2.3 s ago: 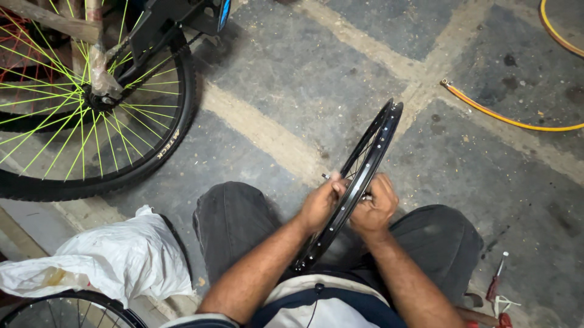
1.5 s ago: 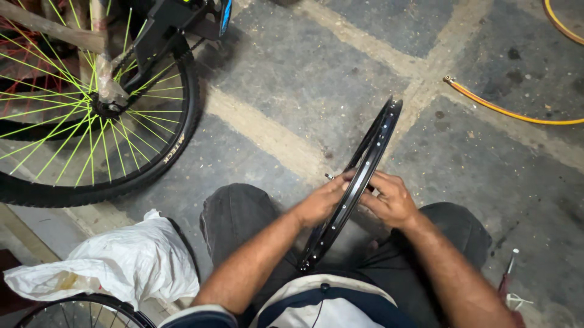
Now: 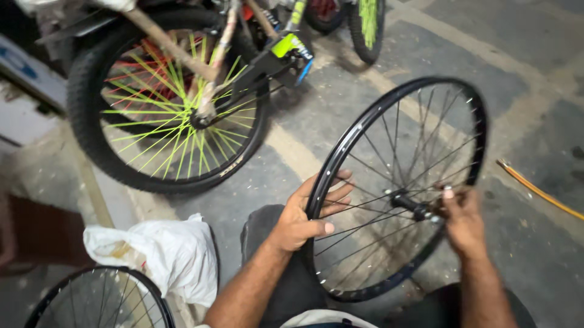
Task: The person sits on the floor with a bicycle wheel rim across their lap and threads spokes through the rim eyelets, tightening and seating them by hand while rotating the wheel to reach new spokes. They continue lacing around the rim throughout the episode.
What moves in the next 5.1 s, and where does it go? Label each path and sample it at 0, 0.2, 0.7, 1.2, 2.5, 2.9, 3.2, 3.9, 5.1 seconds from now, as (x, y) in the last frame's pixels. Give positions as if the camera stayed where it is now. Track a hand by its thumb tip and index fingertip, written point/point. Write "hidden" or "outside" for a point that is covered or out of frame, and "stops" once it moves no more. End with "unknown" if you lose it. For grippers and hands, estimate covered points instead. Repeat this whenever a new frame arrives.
black spoked bicycle wheel rim: (404, 199) (414, 185) (428, 212) (423, 217) (442, 237) (437, 227) (419, 223) (398, 215) (402, 219)
small round silver spoke wrench: (444, 189) (451, 168) (477, 188) (471, 194) hidden hidden hidden (318, 223) (320, 226)
left hand: (328, 229)/(337, 172) (306, 218)/(308, 162) (322, 236)/(321, 191) (323, 240)/(322, 195) (351, 172)/(355, 176) (335, 217)/(328, 205) (334, 165)/(334, 159) (324, 161)/(333, 163) (320, 164)/(329, 168)
right hand: (446, 186)/(449, 185) (455, 173)/(463, 171) (482, 188)/(485, 193) (477, 195)/(480, 199) (482, 199)/(489, 202) (476, 190)/(483, 191) (462, 205)/(471, 206) (320, 227)/(322, 220) (317, 237)/(316, 223)

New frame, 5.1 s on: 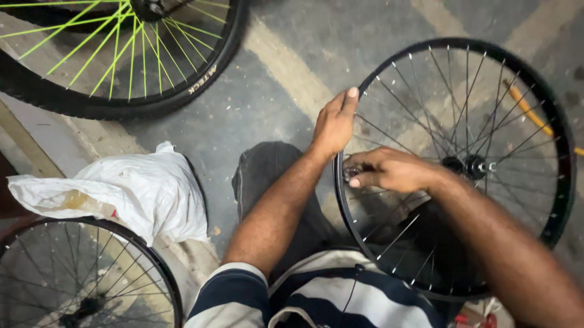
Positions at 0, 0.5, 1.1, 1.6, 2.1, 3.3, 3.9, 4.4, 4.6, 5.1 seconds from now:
small round silver spoke wrench: (352, 171) (344, 179) (348, 178) (358, 176) (350, 194) (347, 158) stops
left hand: (352, 90)/(355, 92) (360, 95)/(355, 87) (360, 97)/(353, 90) (347, 117)/(349, 108) (361, 89)/(356, 85) (360, 80)/(359, 78) (363, 80)/(364, 78) stops
right hand: (351, 186)/(345, 166) (354, 181)/(356, 174) (351, 188)/(356, 176) (359, 180)/(361, 171) (353, 198)/(350, 189) (344, 172)/(347, 163) (352, 167)/(359, 158) (354, 167)/(357, 158) (355, 162)/(357, 156) (345, 175)/(349, 155)

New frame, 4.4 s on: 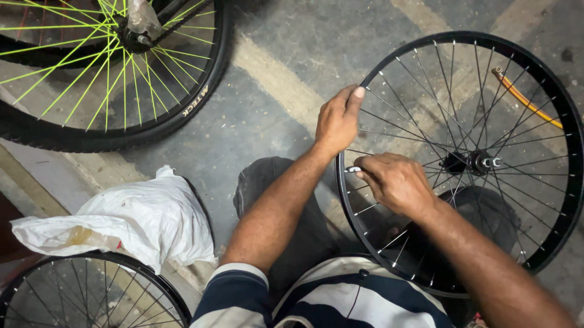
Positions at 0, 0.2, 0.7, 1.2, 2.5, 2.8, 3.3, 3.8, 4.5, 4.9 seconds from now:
black spoked bicycle wheel rim: (464, 163) (464, 163) (462, 163) (463, 163) (463, 161) (457, 161) (452, 161) (463, 158) stops
small round silver spoke wrench: (353, 169) (354, 171) (353, 171) (351, 171) (399, 181) (361, 181) (352, 176) (347, 171) (344, 181) (343, 186)
left hand: (359, 90)/(356, 86) (359, 91)/(356, 87) (360, 90)/(355, 85) (354, 89)/(355, 91) (363, 102)/(352, 83) (361, 101)/(355, 89) (353, 86)/(354, 81) (358, 80)/(363, 77) (352, 88)/(354, 91) (360, 98)/(351, 84)
right hand: (358, 177)/(360, 167) (359, 171)/(360, 164) (350, 185)/(352, 164) (352, 181)/(359, 171) (399, 194)/(406, 181) (364, 194)/(363, 182) (352, 192)/(342, 178) (347, 180)/(354, 166) (349, 186)/(353, 178) (352, 193)/(353, 185)

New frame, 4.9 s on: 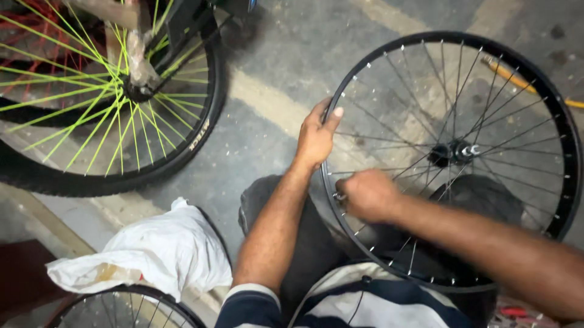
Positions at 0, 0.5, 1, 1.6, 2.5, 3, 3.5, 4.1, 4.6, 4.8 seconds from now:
small round silver spoke wrench: (339, 195) (333, 182) (343, 198) (345, 198) (346, 195) (347, 206) (351, 195) stops
right hand: (348, 201)/(349, 192) (339, 203)/(340, 197) (350, 214)/(347, 197) (353, 209)/(356, 196) (352, 206)/(349, 194) (352, 202)/(353, 191) (355, 207)/(355, 193) (353, 199)/(353, 192) (369, 201)/(353, 189) (365, 198)/(355, 188)

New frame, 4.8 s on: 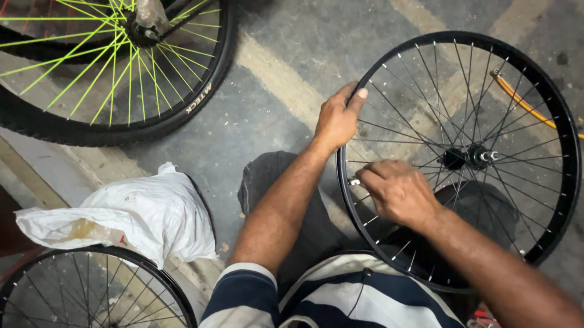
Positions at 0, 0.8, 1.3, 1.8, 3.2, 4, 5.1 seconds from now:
black spoked bicycle wheel rim: (461, 159) (459, 158) (461, 158) (463, 159) (460, 155) (450, 152) (452, 155)
small round silver spoke wrench: (355, 182) (355, 181) (357, 185) (358, 184) (386, 173) (349, 163) (386, 204)
left hand: (363, 90)/(354, 81) (362, 91)/(355, 83) (362, 92)/(353, 83) (365, 92)/(356, 83) (355, 152)/(335, 126) (358, 99)/(346, 78) (360, 101)/(348, 80)
right hand: (372, 188)/(364, 176) (356, 194)/(356, 174) (357, 195)/(358, 181) (360, 178)/(355, 172) (388, 184)/(391, 172) (349, 173)/(347, 159) (389, 217)/(392, 198)

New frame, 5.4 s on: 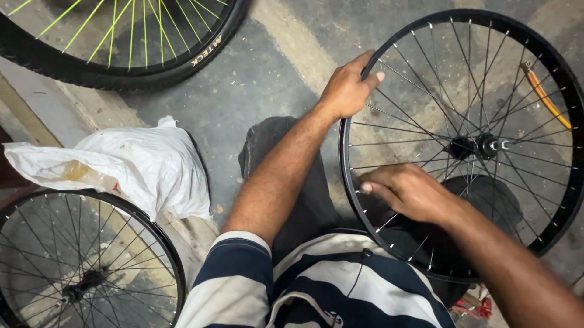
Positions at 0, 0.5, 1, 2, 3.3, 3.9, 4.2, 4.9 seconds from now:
black spoked bicycle wheel rim: (468, 147) (468, 144) (466, 147) (463, 148) (460, 148) (467, 148) (468, 140) (456, 142)
small round silver spoke wrench: (360, 188) (357, 190) (354, 191) (350, 191) hidden (418, 158) (413, 161) (351, 153)
left hand: (382, 75)/(373, 49) (378, 73)/(370, 46) (375, 71)/(367, 50) (370, 73)/(362, 51) (369, 73)/(362, 55) (353, 158)/(331, 135) (366, 89)/(358, 54) (369, 78)/(365, 46)
right hand: (366, 189)/(362, 182) (362, 202)/(363, 195) (363, 206)/(356, 187) (362, 205)/(360, 184) (377, 203)/(365, 177) (410, 165)/(422, 145) (408, 172)/(423, 155) (348, 148)/(345, 142)

